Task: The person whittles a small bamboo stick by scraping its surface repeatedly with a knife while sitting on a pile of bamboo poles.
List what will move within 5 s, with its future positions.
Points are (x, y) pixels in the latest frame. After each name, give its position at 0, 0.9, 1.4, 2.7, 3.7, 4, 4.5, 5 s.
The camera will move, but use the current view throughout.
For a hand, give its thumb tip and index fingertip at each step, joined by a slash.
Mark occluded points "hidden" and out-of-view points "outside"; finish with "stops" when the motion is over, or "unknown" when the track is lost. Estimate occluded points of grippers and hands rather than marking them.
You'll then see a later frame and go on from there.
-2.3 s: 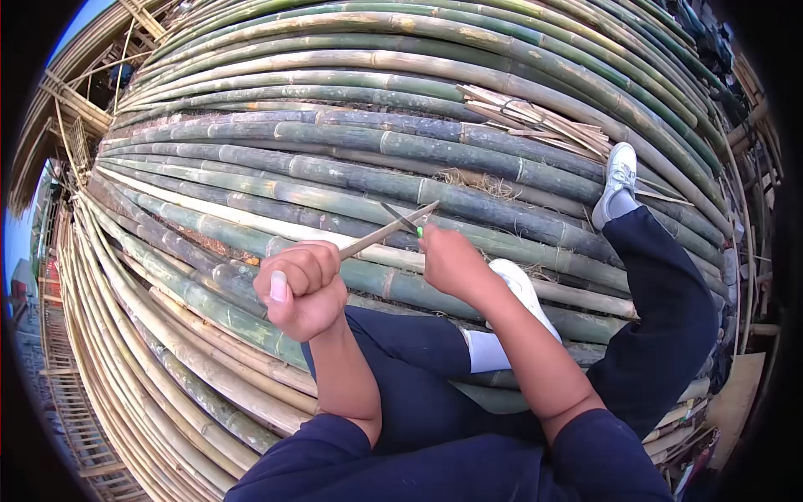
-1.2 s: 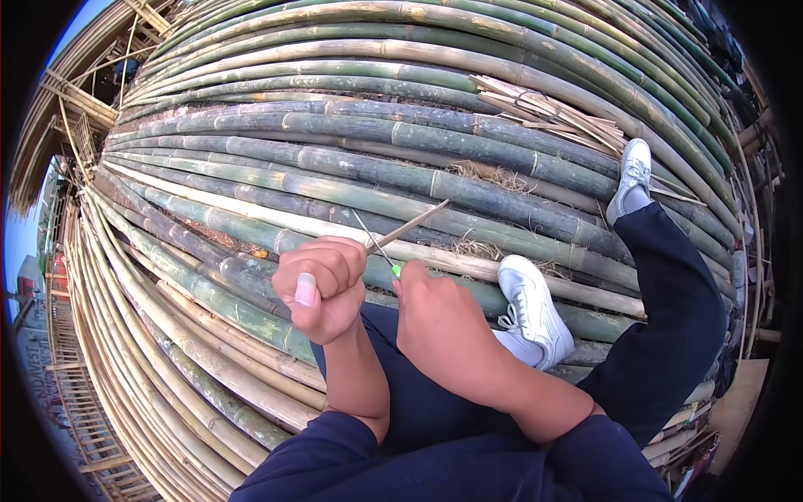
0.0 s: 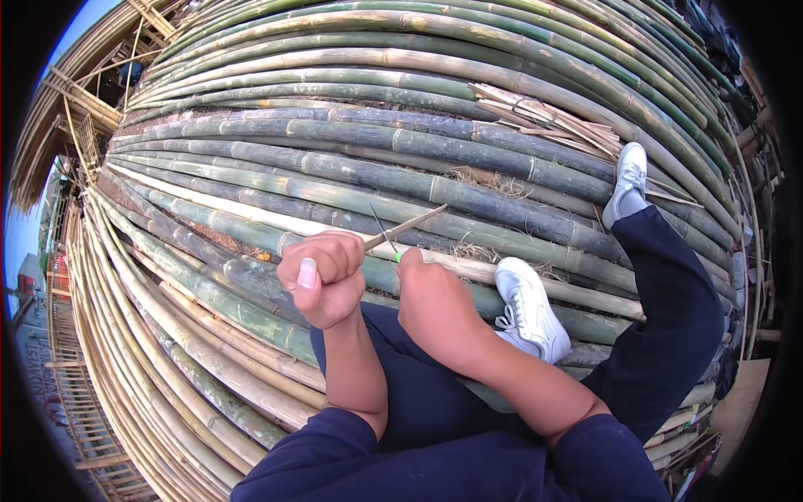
small bamboo stick: (378, 240) (382, 241) (380, 243) (398, 237) (385, 238) (396, 234) (363, 231) (375, 234)
green-handled knife: (398, 257) (406, 256) (404, 249) (422, 229) (427, 230) (420, 232) (406, 236) (397, 237)
left hand: (316, 265)/(325, 285) (320, 269)/(326, 284) (314, 263)/(322, 284) (337, 270)/(336, 287) (324, 265)/(327, 285) (334, 268)/(340, 286) (273, 248)/(287, 267) (303, 252)/(309, 273)
right hand: (415, 286)/(416, 277) (419, 287)/(422, 278) (416, 272)/(420, 268) (435, 254)/(438, 247) (438, 252)/(439, 242) (431, 283)/(431, 277) (412, 253)/(423, 257) (403, 253)/(412, 255)

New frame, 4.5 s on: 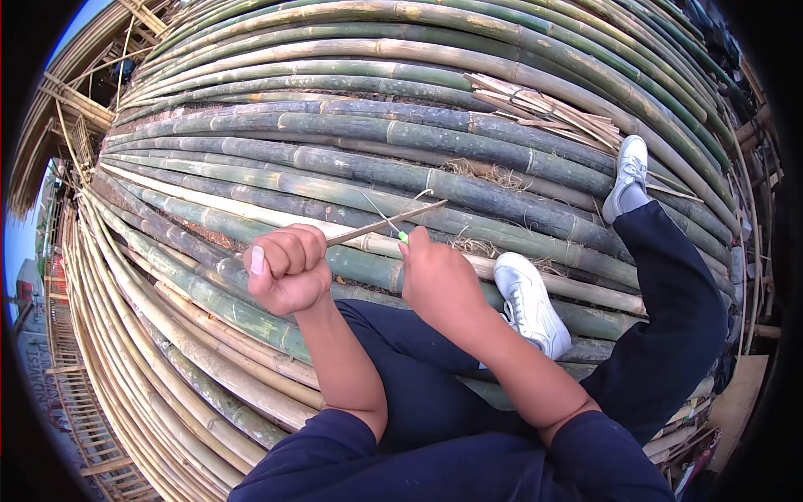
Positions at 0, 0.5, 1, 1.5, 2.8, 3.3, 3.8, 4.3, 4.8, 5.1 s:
small bamboo stick: (355, 233) (368, 238) (397, 232) (393, 258) (363, 252) (365, 249) (372, 253) (380, 258) (369, 262) (370, 261)
green-handled knife: (401, 236) (392, 235) (421, 233) (406, 248) (415, 229) (419, 237) (385, 267) (378, 269) (376, 252) (381, 263)
left hand: (259, 256)/(276, 274) (291, 261)/(299, 281) (340, 248)/(338, 275) (305, 300)/(312, 324) (244, 280)/(293, 292) (250, 281)/(297, 293) (269, 298)/(310, 304) (289, 317)/(325, 316) (288, 316)/(321, 314) (281, 311)/(317, 313)
right hand: (408, 254)/(420, 258) (399, 253)/(409, 254) (420, 245)/(432, 249) (412, 264)/(424, 267) (415, 239)/(426, 242) (419, 247)/(430, 248) (388, 283)/(406, 290) (381, 287)/(402, 298) (384, 274)/(399, 277) (391, 289)/(404, 291)

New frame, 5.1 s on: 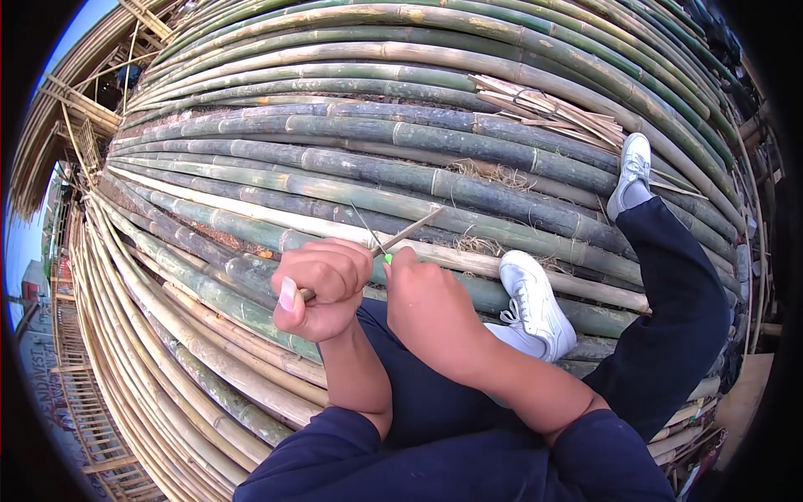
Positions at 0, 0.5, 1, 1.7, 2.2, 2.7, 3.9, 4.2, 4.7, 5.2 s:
green-handled knife: (386, 256) (414, 239) (403, 266) (402, 260) (399, 251) (408, 261) (422, 238) (391, 252) (395, 234) (392, 247)
left hand: (290, 296)/(324, 301) (306, 306)/(336, 308) unknown
right hand: (396, 282)/(409, 283) (420, 259)/(427, 259) (406, 285)/(419, 291) (404, 274)/(418, 284) (398, 261)/(412, 275) (407, 269)/(423, 283) (422, 246)/(431, 254) (390, 255)/(402, 268) (394, 239)/(415, 254) (391, 258)/(406, 266)

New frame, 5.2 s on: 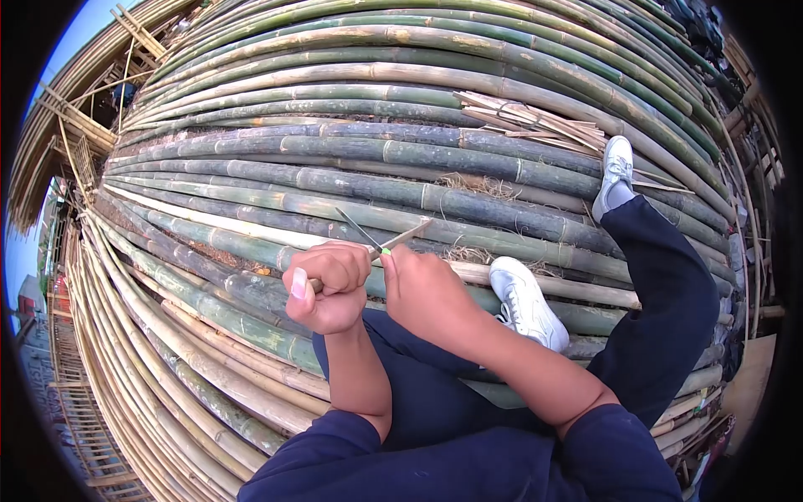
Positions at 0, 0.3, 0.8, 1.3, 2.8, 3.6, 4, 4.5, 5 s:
small bamboo stick: (374, 254) (353, 259) (356, 265) (364, 256) (357, 247) (341, 246) (337, 253) (361, 253) (357, 246)
green-handled knife: (384, 251) (367, 251) (369, 248) (386, 257) (402, 236) (378, 233) (376, 233) (411, 240) (433, 236)
left hand: (299, 283)/(329, 293) (272, 282)/(305, 294) (285, 281)/(315, 293) (297, 283)/(321, 290) (261, 273)/(300, 287) (229, 268)/(267, 280) (237, 269)/(272, 284) (273, 277)/(308, 293) (253, 270)/(289, 282)
right hand: (383, 261)/(398, 268) (365, 262)/(386, 267) (369, 260)/(390, 264) (384, 268)/(402, 278) (404, 241)/(414, 252) (379, 239)/(391, 247) (378, 237)/(393, 245) (412, 250)/(422, 258) (430, 240)/(436, 248)

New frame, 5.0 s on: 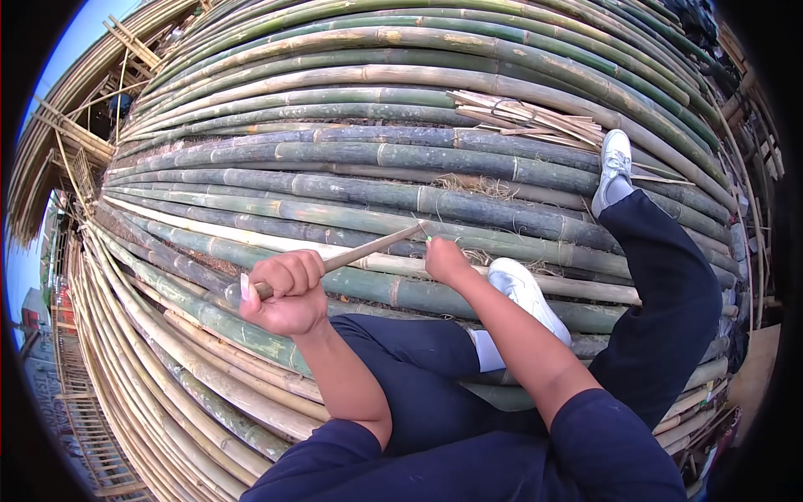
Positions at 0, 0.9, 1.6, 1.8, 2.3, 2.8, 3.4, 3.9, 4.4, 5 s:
small bamboo stick: (345, 259) (348, 257) (341, 259) (346, 259) (354, 255) (343, 257) (342, 257) (337, 255) (341, 254) (366, 263)
green-handled knife: (429, 240) (367, 261) (365, 258) (397, 247) (387, 250) (402, 239) (422, 232) (405, 231) (423, 231) (435, 265)
left hand: (242, 287)/(280, 296) (250, 291)/(293, 299) (237, 292)/(284, 300) (247, 289)/(291, 297) (261, 291)/(300, 300) (243, 291)/(284, 298) (244, 288)/(287, 298) (235, 283)/(276, 294) (236, 284)/(279, 294) (273, 295)/(313, 299)
right hand: (426, 244)/(433, 252) (368, 269)/(384, 279) (363, 266)/(381, 275) (400, 248)/(413, 258) (393, 254)/(406, 268) (404, 245)/(414, 258) (423, 235)/(432, 247) (408, 238)/(415, 249) (422, 234)/(426, 244) (436, 267)/(446, 272)

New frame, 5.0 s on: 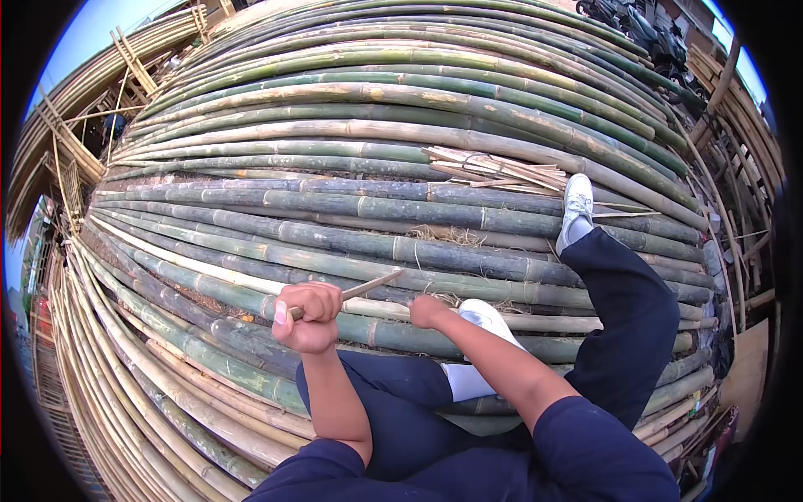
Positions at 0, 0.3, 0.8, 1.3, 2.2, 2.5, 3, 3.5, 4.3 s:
small bamboo stick: (350, 292) (361, 303) (374, 310) (381, 304) (403, 267) (385, 271) (370, 281) (347, 286) (352, 295)
green-handled knife: (409, 306) (412, 319) (470, 287) (419, 267) (472, 256) (473, 256) (427, 239) (367, 291) (389, 284)
left hand: (279, 312)/(306, 321) (288, 318)/(314, 326) (308, 311)/(332, 323) (307, 325)/(338, 328) (337, 265)/(359, 285) (325, 282)/(347, 289) (328, 288)/(343, 306) (294, 300)/(316, 317) (299, 321)/(320, 336)
right hand: (410, 308)/(419, 313) (412, 318)/(424, 335) (475, 307)/(489, 305) (441, 287)/(437, 273) (495, 281)/(490, 269) (487, 270)/(491, 265) (429, 250)/(438, 254) (373, 295)/(383, 305) (396, 284)/(404, 299)

